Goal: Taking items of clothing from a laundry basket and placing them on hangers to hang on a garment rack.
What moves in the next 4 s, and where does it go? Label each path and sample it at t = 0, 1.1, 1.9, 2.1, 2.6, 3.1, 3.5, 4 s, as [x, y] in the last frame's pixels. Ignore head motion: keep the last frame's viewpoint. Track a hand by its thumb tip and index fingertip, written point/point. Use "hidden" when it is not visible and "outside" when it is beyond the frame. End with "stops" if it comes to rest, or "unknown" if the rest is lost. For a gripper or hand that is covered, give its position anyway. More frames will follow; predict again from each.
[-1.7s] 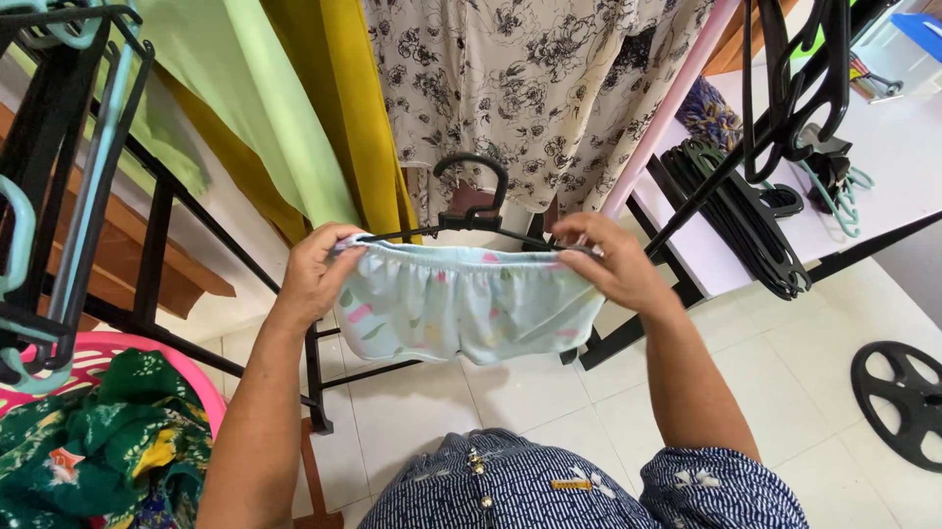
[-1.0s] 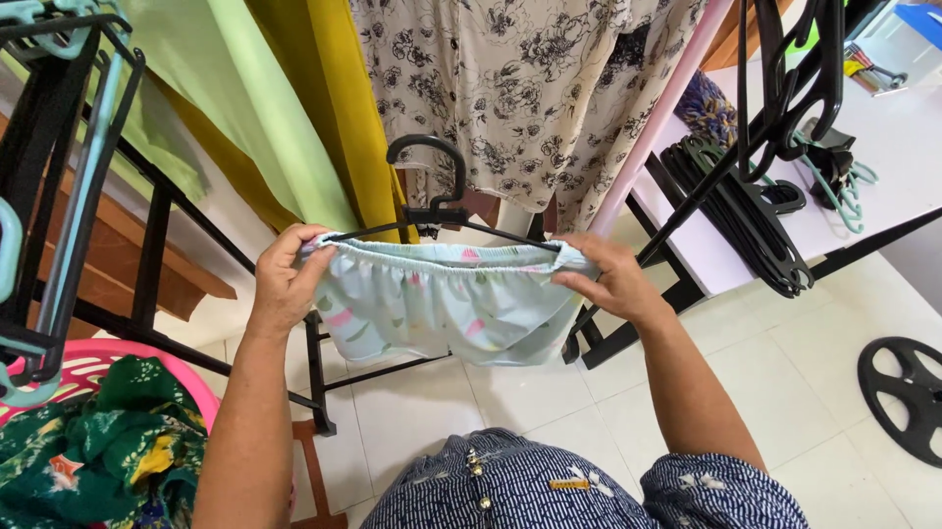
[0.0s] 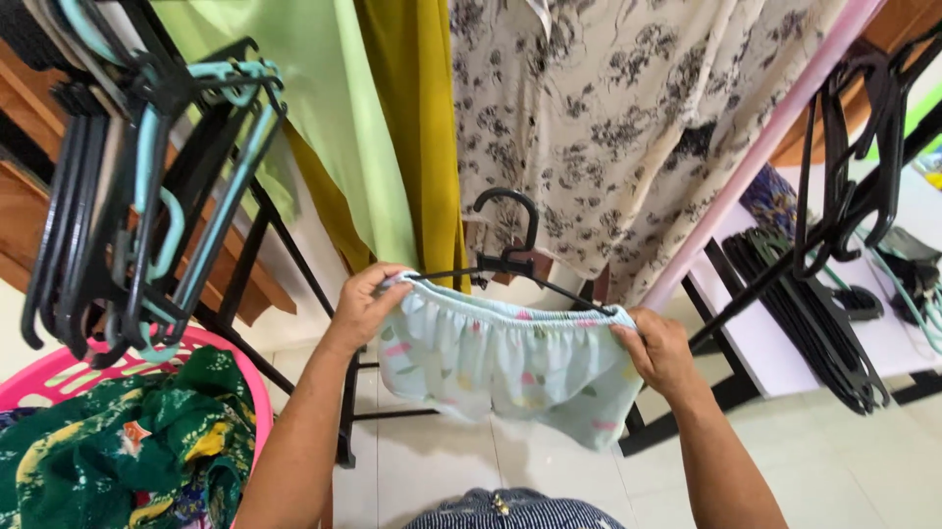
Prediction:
light blue patterned shorts on black hanger: [508, 356] [476, 320] [430, 302] [433, 304] [430, 296] [427, 295] [413, 298] [411, 303]
mustard yellow pants: [415, 140] [415, 140] [415, 140] [384, 52] [395, 41] [412, 28] [379, 2] [379, 2]
left hand: [409, 287]/[411, 275] [359, 270]/[352, 262] [322, 245]/[316, 238] [322, 243]/[316, 236] [323, 242]/[317, 235] [320, 242]/[314, 236] [320, 250]/[312, 243] [315, 255]/[306, 247]
right hand: [615, 329]/[617, 323] [601, 218]/[594, 204] outside outside outside outside outside unknown

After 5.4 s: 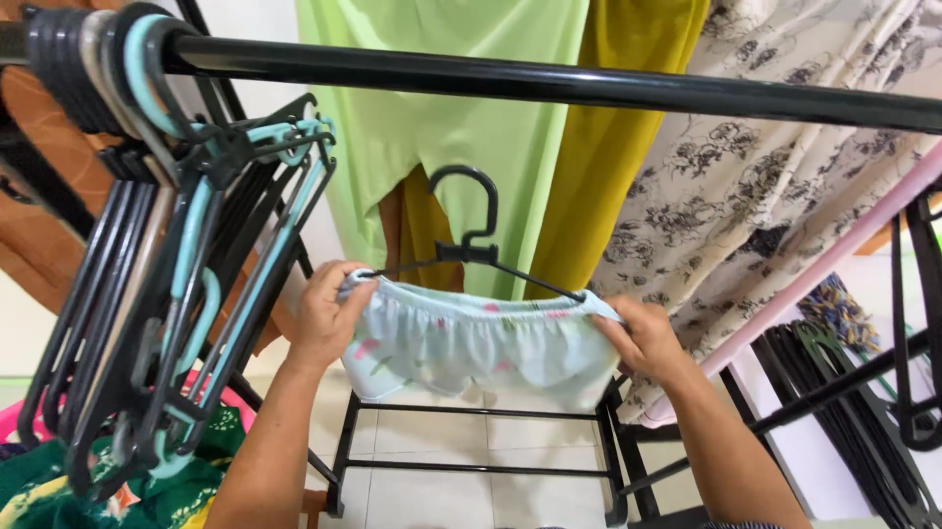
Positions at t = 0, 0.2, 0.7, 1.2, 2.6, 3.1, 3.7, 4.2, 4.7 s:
light blue patterned shorts on black hanger: [478, 341] [489, 365] [450, 243] [403, 137] [332, 100] [382, 158] [424, 172] [402, 169] [398, 164]
left hand: [373, 286]/[364, 270] [339, 333]/[321, 295] [272, 436]/[255, 413] [337, 399]/[314, 357] [343, 239]/[337, 238] [317, 258]/[326, 263] [355, 257]/[357, 250] [379, 256]/[395, 248] [353, 261]/[355, 255]
right hand: [597, 319]/[596, 311] [603, 313]/[600, 307] [529, 180]/[538, 186] [462, 26]/[476, 40] [349, 89]/[369, 40] [468, 251]/[469, 244] [543, 267]/[543, 255] [514, 294]/[511, 281] [514, 298]/[521, 298]

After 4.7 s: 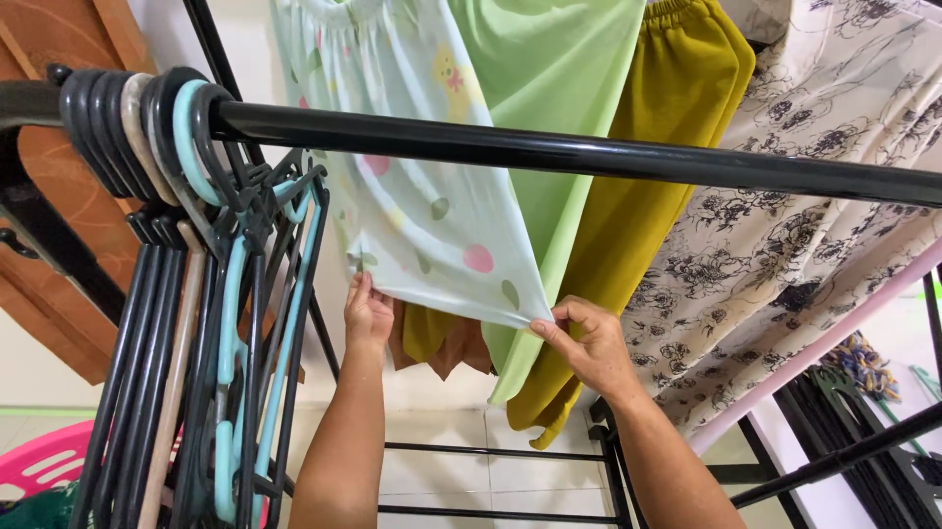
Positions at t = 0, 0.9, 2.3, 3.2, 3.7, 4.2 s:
light blue patterned shorts on black hanger: [412, 176] [305, 264] stops
left hand: [363, 275]/[364, 269] [424, 362]/[410, 341] outside outside outside outside
right hand: [536, 325]/[543, 325] [524, 425]/[518, 384] outside outside outside outside

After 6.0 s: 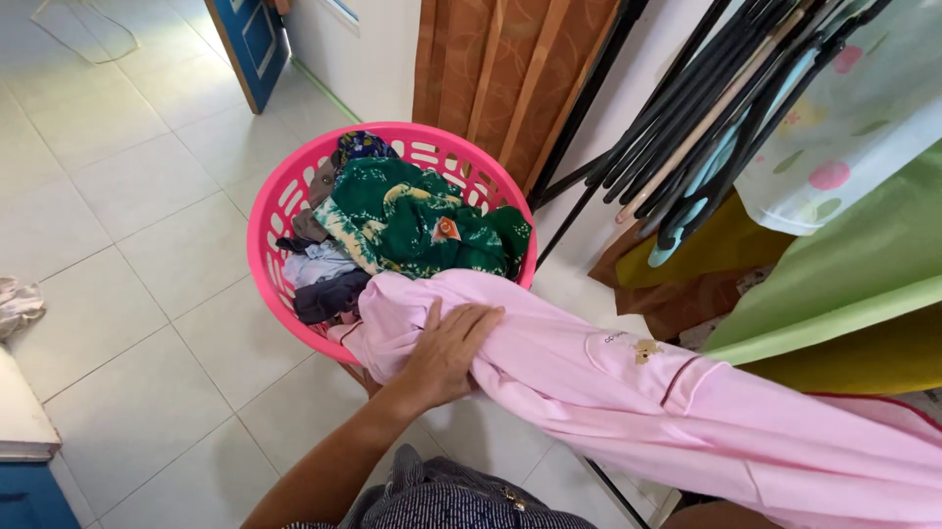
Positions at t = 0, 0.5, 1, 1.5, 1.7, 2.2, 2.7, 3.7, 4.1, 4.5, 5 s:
pink shirt with red piping: [618, 385] [626, 377] [685, 513] outside outside outside outside [716, 487] [745, 439] [767, 405] [730, 436]
left hand: [486, 379]/[497, 317] [489, 272]/[485, 241] [594, 440]/[620, 401] [668, 497]/[703, 474] [633, 446]/[669, 436] [665, 448]/[688, 444] [776, 509]/[806, 485] [791, 437]/[813, 408] [751, 290]/[753, 285] [786, 267]/[801, 267] [753, 289]/[766, 290]

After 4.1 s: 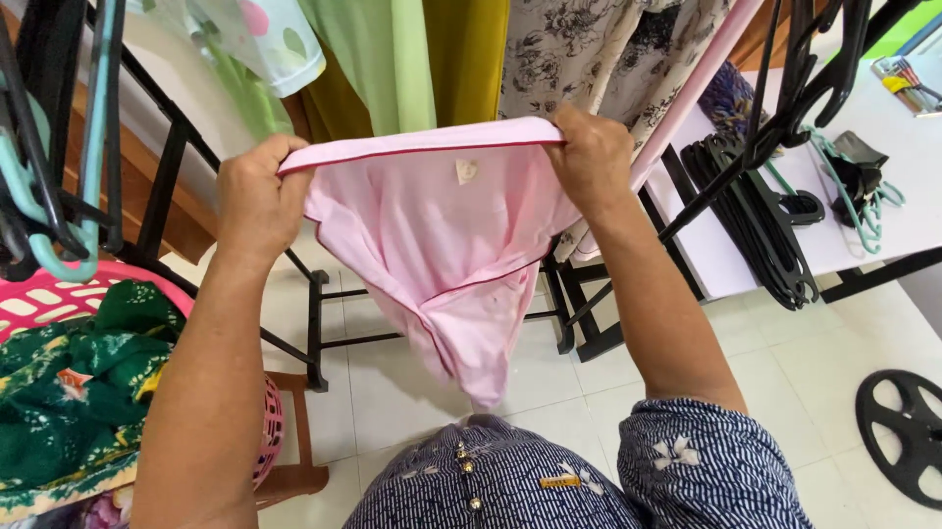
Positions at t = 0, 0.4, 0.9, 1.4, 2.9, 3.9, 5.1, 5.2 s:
pink shirt with red piping: [442, 242] [426, 208] [434, 251] [415, 256] [478, 296] [382, 272] [441, 292] [441, 292]
left hand: [314, 161]/[313, 155] [293, 126]/[300, 115] [307, 161]/[315, 151] [239, 122]/[252, 112] [399, 224]/[400, 198] [286, 187]/[276, 135] [331, 260]/[335, 247] [345, 262]/[345, 247]
right hand: [538, 120]/[553, 130] [566, 137]/[569, 143] [581, 117]/[585, 130] [512, 271]/[498, 206] [509, 235]/[509, 224] [468, 313]/[456, 300] [590, 232]/[584, 228] [590, 237]/[586, 233]

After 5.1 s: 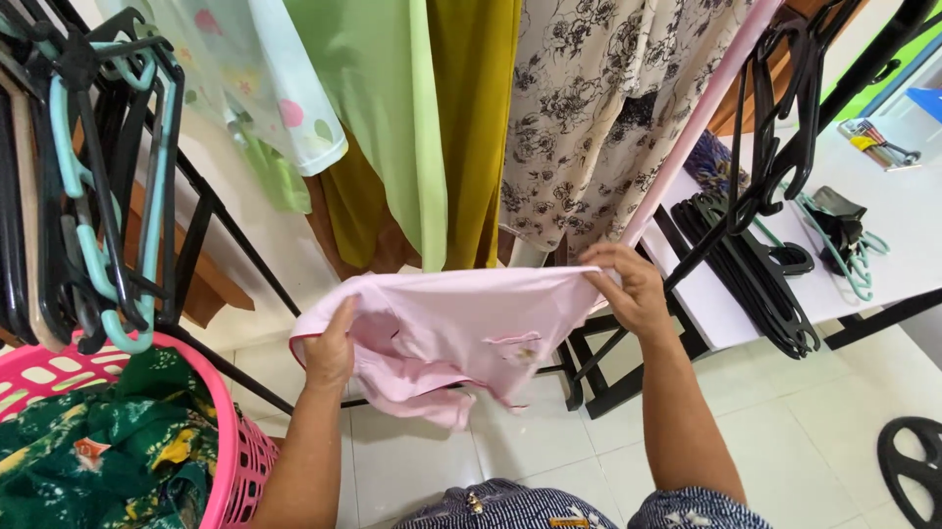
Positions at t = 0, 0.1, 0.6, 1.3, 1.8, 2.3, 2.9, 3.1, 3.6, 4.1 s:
pink shirt with red piping: [449, 331] [449, 332] [465, 339] [459, 335] [456, 349] [472, 329] [465, 323] [463, 319] [474, 333] [481, 343]
left hand: [347, 302]/[351, 291] [360, 304]/[360, 290] [341, 277]/[348, 276] [423, 322]/[418, 317] [439, 269]/[431, 266] [375, 316]/[382, 319] [373, 323]/[356, 297] [368, 322]/[354, 299] [372, 321]/[388, 313] [405, 324]/[396, 319]
right hand: [586, 273]/[581, 270] [588, 278]/[583, 275] [594, 256]/[597, 253] [497, 264]/[491, 251] [479, 282]/[480, 252] [550, 244]/[552, 228] [563, 233]/[569, 220] [553, 226]/[562, 218] [559, 245]/[566, 226] [552, 275]/[561, 257]

